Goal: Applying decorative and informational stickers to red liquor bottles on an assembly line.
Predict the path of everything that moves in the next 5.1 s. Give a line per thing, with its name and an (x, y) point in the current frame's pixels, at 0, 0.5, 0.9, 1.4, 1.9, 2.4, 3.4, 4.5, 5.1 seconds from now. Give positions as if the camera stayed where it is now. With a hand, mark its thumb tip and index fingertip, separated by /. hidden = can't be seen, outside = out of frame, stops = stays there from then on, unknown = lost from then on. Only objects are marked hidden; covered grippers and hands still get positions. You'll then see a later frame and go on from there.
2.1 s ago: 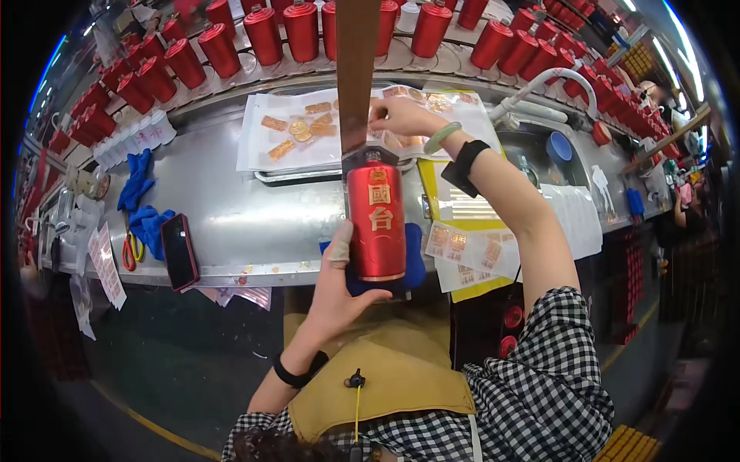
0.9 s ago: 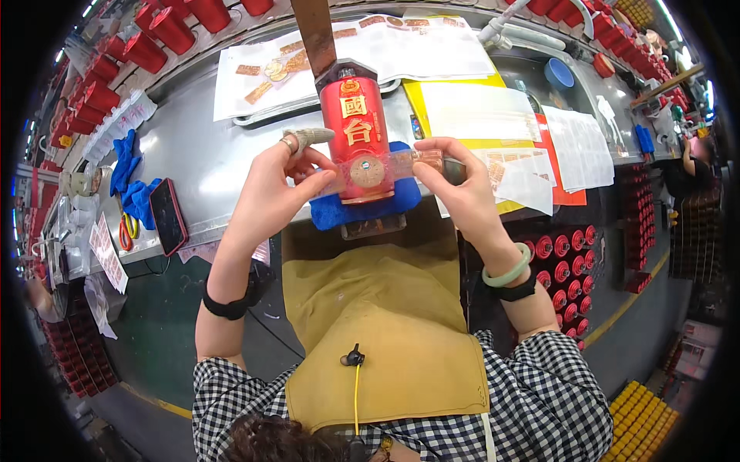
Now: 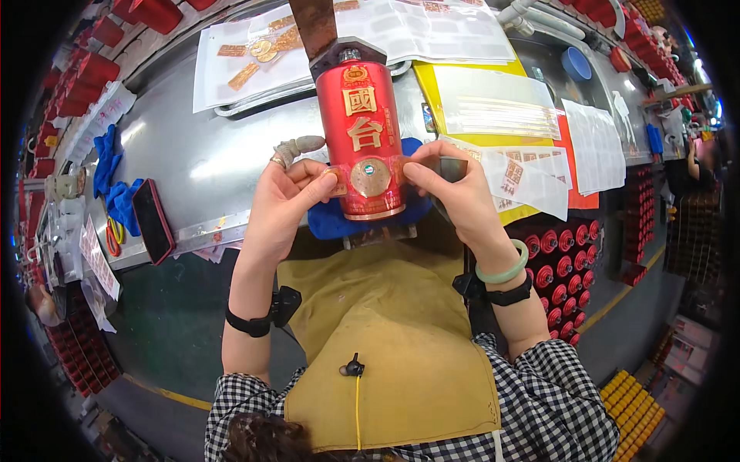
gold sticker strip with round medallion: (370, 177) (374, 181) (372, 181) (371, 182) (373, 181) (373, 180) (351, 180) stops
dark green scraper card: (451, 169) (450, 173) (449, 174) (448, 175) (448, 174) (462, 179) hidden (447, 177) (440, 172)
left hand: (329, 175)/(321, 142) (333, 182)/(322, 145) (334, 181)/(322, 146) (335, 181)/(321, 146) (337, 181)/(322, 148) (331, 181)/(319, 147) (382, 215)/(317, 148) (341, 183)/(324, 135) (356, 182)/(325, 126)
right hand: (406, 171)/(406, 163) (407, 172)/(404, 160) (406, 173)/(403, 163) (404, 173)/(401, 161) (405, 173)/(405, 156) (410, 198)/(429, 146) (366, 221)/(398, 130) (413, 160)/(401, 140) (405, 166)/(400, 146)

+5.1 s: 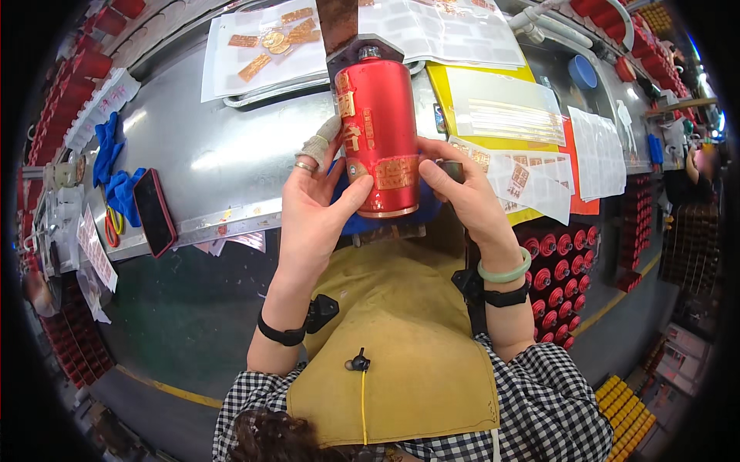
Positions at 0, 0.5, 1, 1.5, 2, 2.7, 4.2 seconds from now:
dark green scraper card: (451, 172) (449, 173) (445, 170) (438, 173) (435, 172) (437, 172) (437, 167)
left hand: (370, 179)/(340, 121) (372, 175)/(339, 120) (370, 177)/(335, 120) (363, 177)/(329, 119) (364, 178)/(329, 119) (356, 174)/(327, 118) (388, 230)/(329, 128)
right hand: (418, 165)/(412, 145) (410, 173)/(408, 143) (406, 167)/(406, 143) (397, 175)/(399, 144) (395, 176)/(400, 145) (396, 172)/(398, 148) (436, 164)/(435, 146)

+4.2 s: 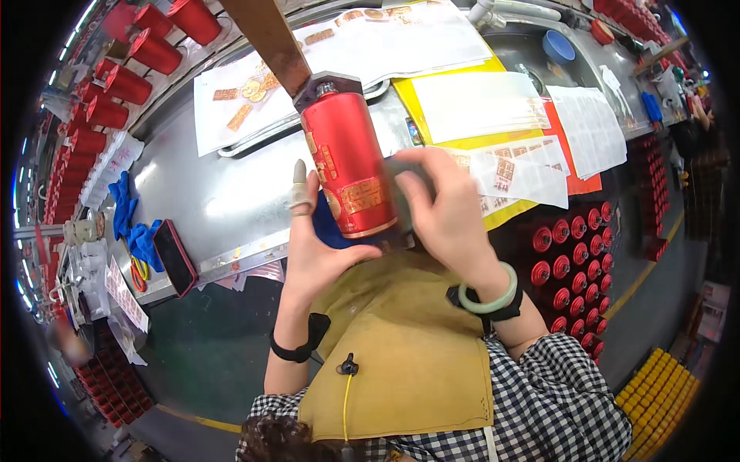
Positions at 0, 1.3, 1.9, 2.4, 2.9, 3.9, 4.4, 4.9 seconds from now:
gold sticker strip with round medallion: (340, 201) (381, 188) (382, 186) (375, 191) stops
dark green scraper card: (410, 179) (401, 193) (405, 193) (419, 175) stops
left hand: (378, 246)/(310, 162) (335, 202)/(315, 154) (334, 204)/(314, 169) (330, 208)/(315, 171) (332, 206)/(313, 168) (330, 208)/(308, 170) (331, 206)/(310, 172) (334, 202)/(312, 168)
right hand: (410, 176)/(405, 160) (368, 237)/(381, 149) (365, 228)/(389, 146) (379, 187)/(383, 150) (379, 189)/(380, 152) stops

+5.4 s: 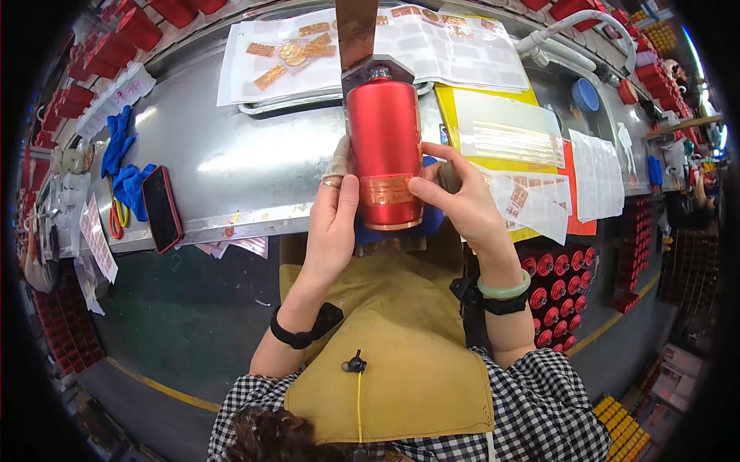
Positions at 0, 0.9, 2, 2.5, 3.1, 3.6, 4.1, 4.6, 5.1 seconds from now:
gold sticker strip with round medallion: (402, 187) (406, 178) (395, 176) (390, 184) (386, 183) (363, 182) (363, 183) (369, 181) (394, 182)
dark green scraper card: (447, 178) (379, 220) (470, 170) (406, 169) (455, 140) (397, 179) (419, 152) (390, 231) (458, 171)
left hand: (355, 174)/(350, 142) (388, 216)/(361, 167) (374, 217)/(342, 149) (395, 215)/(338, 149) (391, 216)/(338, 144) (378, 211)/(333, 143) (381, 210)/(332, 141) (390, 210)/(337, 135) (399, 217)/(337, 146)
right hand: (408, 183)/(417, 150) (405, 230)/(387, 218) (475, 160)/(478, 135) (414, 165)/(413, 141) (459, 143)/(458, 131) (418, 188)/(404, 190) (432, 155)/(426, 150) (417, 220)/(409, 218) (464, 172)/(471, 158)

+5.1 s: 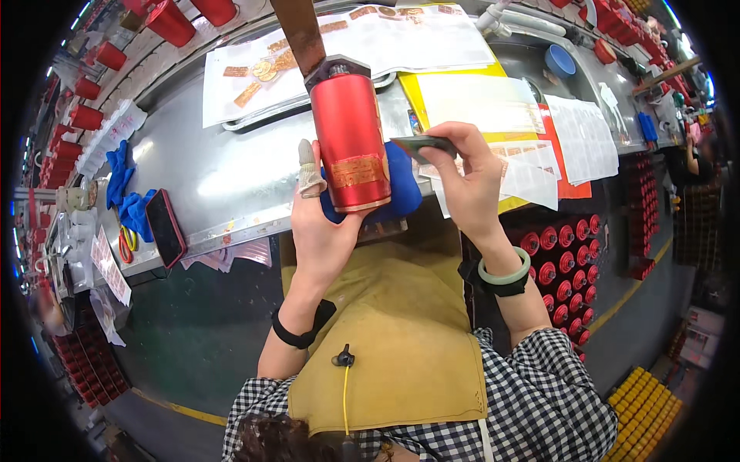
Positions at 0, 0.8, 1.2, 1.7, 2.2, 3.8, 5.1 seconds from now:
dark green scraper card: (422, 148) (355, 164) (396, 164) (444, 166) (416, 187) hidden (417, 190)
left hand: (377, 203)/(309, 145) (374, 196)/(319, 147) (376, 199)/(305, 145) (354, 204)/(321, 154) (354, 207)/(317, 154) unknown
right hand: (428, 149)/(432, 133) (369, 191)/(359, 182) (367, 203)/(352, 197) (441, 146)/(433, 125) (372, 216)/(395, 149) unknown

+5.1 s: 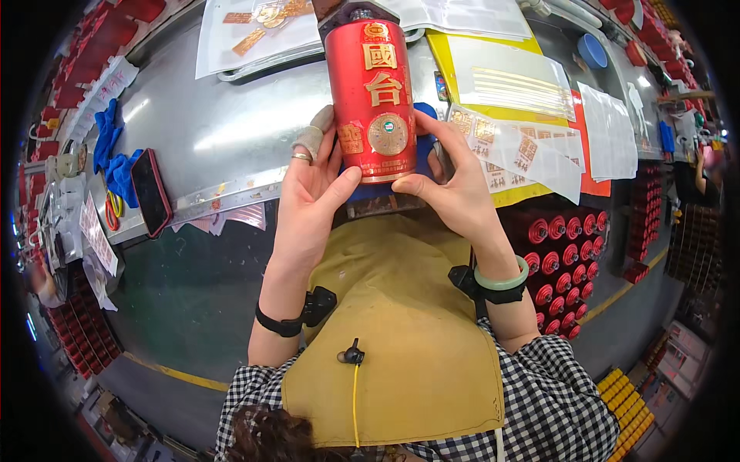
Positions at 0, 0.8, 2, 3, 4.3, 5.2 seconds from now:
gold sticker strip with round medallion: (387, 134) (386, 135) (367, 135) (363, 134) (362, 134) (379, 134)
dark green scraper card: (441, 163) (440, 161) (442, 146) (438, 157) hidden (431, 178)
left hand: (360, 170)/(332, 111) (350, 153)/(327, 103) (339, 146)/(333, 115) (342, 145)/(334, 107) (345, 148)/(333, 106) (361, 175)/(327, 130)
right hand: (391, 188)/(415, 116) (390, 188)/(413, 117) (404, 155)/(408, 117) (400, 170)/(400, 117) unknown

